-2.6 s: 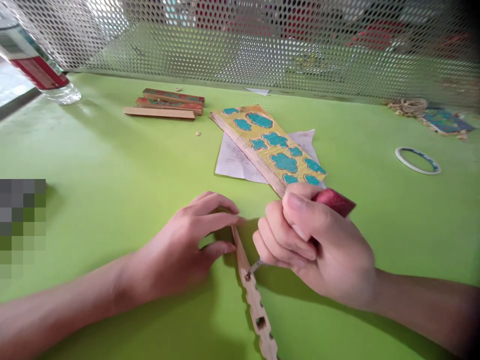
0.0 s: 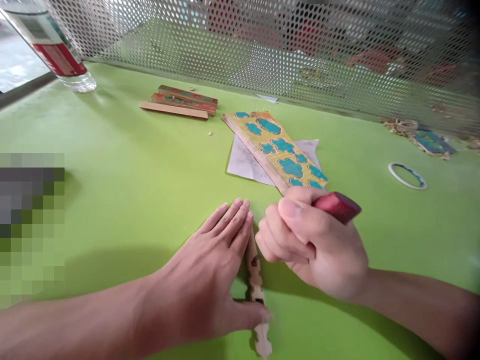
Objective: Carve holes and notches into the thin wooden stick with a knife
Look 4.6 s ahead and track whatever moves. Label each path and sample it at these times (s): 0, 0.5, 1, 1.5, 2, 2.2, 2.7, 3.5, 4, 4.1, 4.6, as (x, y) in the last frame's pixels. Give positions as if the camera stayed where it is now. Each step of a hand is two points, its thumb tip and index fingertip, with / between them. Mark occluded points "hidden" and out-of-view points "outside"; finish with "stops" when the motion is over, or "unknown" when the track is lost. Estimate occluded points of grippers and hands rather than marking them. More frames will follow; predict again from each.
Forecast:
red-handled carving knife: (329, 207) (365, 214) (351, 209) (340, 206) (382, 250) (367, 232) (336, 196) (331, 197) (328, 198) (320, 192) (365, 230)
right hand: (278, 206)/(316, 248) (308, 202)/(340, 252) unknown

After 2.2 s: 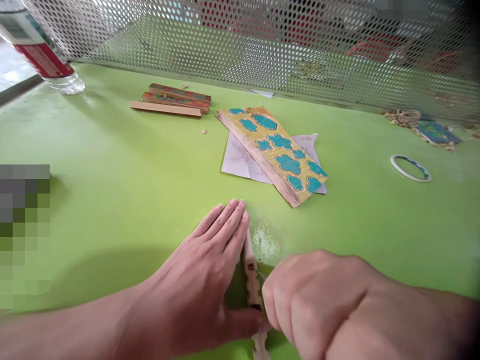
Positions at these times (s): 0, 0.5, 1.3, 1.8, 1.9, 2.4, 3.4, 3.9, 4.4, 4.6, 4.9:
notched pointed wooden stick: (253, 285) (254, 286) (252, 285) (253, 285) (253, 284) (251, 283) (246, 258) stops
red-handled carving knife: (369, 236) (334, 194) (329, 195) (326, 196) (317, 190) (367, 234) (371, 239) (374, 243) hidden hidden (373, 252)
left hand: (262, 315)/(252, 219) (261, 323)/(251, 221) (262, 315)/(251, 218) (263, 320)/(252, 220) (263, 318)/(252, 220) (257, 315)/(249, 236) (231, 252)/(240, 273) (214, 258)/(230, 274) (223, 258)/(233, 279) (222, 256)/(233, 276) (218, 257)/(232, 274)

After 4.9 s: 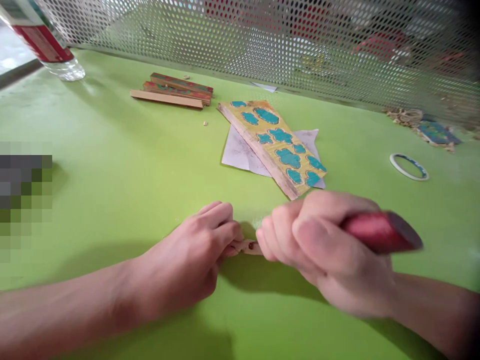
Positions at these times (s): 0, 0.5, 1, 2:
red-handled carving knife: (366, 230) (344, 184) (339, 188) hidden
left hand: (217, 245)/(230, 261) (220, 242)/(234, 260) (218, 245)/(230, 263) (209, 253)/(231, 266)
right hand: (282, 224)/(330, 265) (300, 171)/(324, 219) (287, 174)/(315, 224) unknown

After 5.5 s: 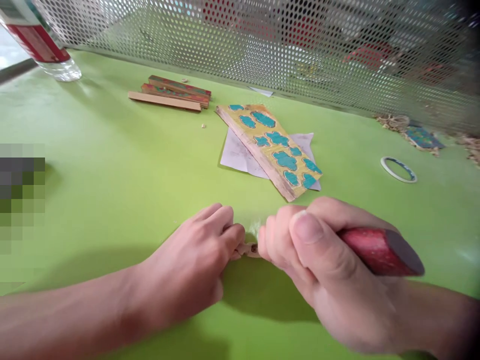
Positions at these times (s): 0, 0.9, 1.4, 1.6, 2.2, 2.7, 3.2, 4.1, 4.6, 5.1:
notched pointed wooden stick: hidden hidden (249, 251) (248, 250) (243, 246) stops
red-handled carving knife: (366, 248) (331, 199) (362, 218) (352, 196) hidden (322, 174) (339, 187) (370, 201) (355, 201) (330, 179)
right hand: (287, 218)/(321, 272) (277, 224)/(330, 250) (295, 194)/(317, 249) (310, 177)/(327, 234) unknown

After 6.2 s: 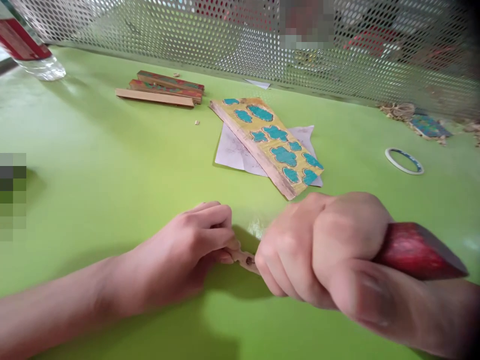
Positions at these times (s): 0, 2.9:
notched pointed wooden stick: (242, 258) (218, 238)
left hand: (224, 247)/(223, 270) (218, 239)/(243, 185)

